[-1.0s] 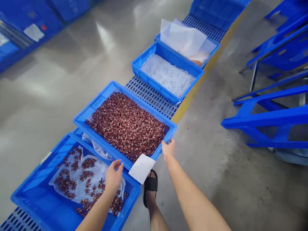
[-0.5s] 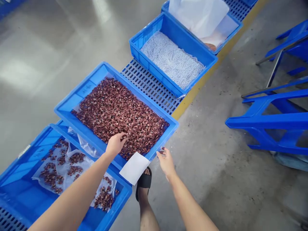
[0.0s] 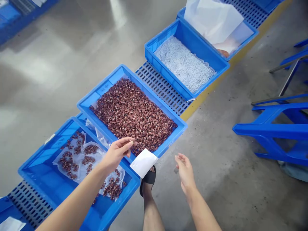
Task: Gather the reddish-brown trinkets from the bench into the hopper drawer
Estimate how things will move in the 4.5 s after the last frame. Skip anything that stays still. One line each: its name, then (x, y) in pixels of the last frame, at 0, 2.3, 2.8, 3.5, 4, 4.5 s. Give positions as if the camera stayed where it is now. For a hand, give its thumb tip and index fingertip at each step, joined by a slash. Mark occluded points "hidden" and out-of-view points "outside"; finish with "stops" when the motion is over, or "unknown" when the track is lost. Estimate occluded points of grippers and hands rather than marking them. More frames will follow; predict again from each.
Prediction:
right hand: (176, 155)/(177, 154) (161, 174)/(166, 167) unknown

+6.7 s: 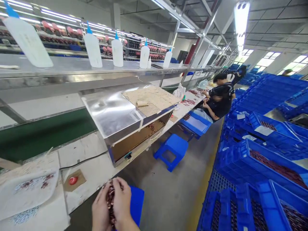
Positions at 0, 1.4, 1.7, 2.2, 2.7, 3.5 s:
right hand: (113, 176)/(112, 178) outside outside outside outside outside

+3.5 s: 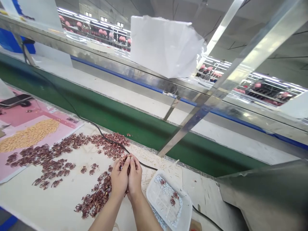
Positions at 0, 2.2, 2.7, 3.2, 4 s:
handful of reddish-brown trinkets: (98, 196) (98, 196) (98, 196) (110, 183) (116, 170)
right hand: (131, 158)/(130, 155) outside/(248, 220) unknown

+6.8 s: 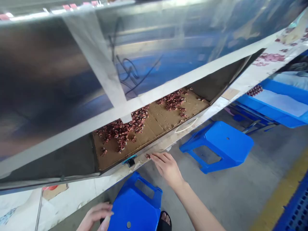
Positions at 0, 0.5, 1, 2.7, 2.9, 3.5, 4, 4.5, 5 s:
right hand: (152, 161)/(149, 157) (145, 165)/(145, 162) (19, 179)/(24, 170) outside outside outside outside outside outside

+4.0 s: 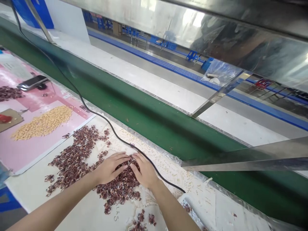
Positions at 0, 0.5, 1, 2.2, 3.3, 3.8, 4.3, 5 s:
handful of reddish-brown trinkets: (123, 180) (116, 186) (129, 182) hidden hidden hidden hidden hidden
handful of reddish-brown trinkets: hidden hidden hidden (139, 215) (139, 215) (139, 215) (129, 209) (128, 186)
left hand: (127, 168)/(130, 160) (114, 190)/(106, 178) (130, 176)/(127, 169) unknown
right hand: (131, 166)/(131, 156) (124, 177)/(123, 165) (135, 169)/(130, 165) unknown

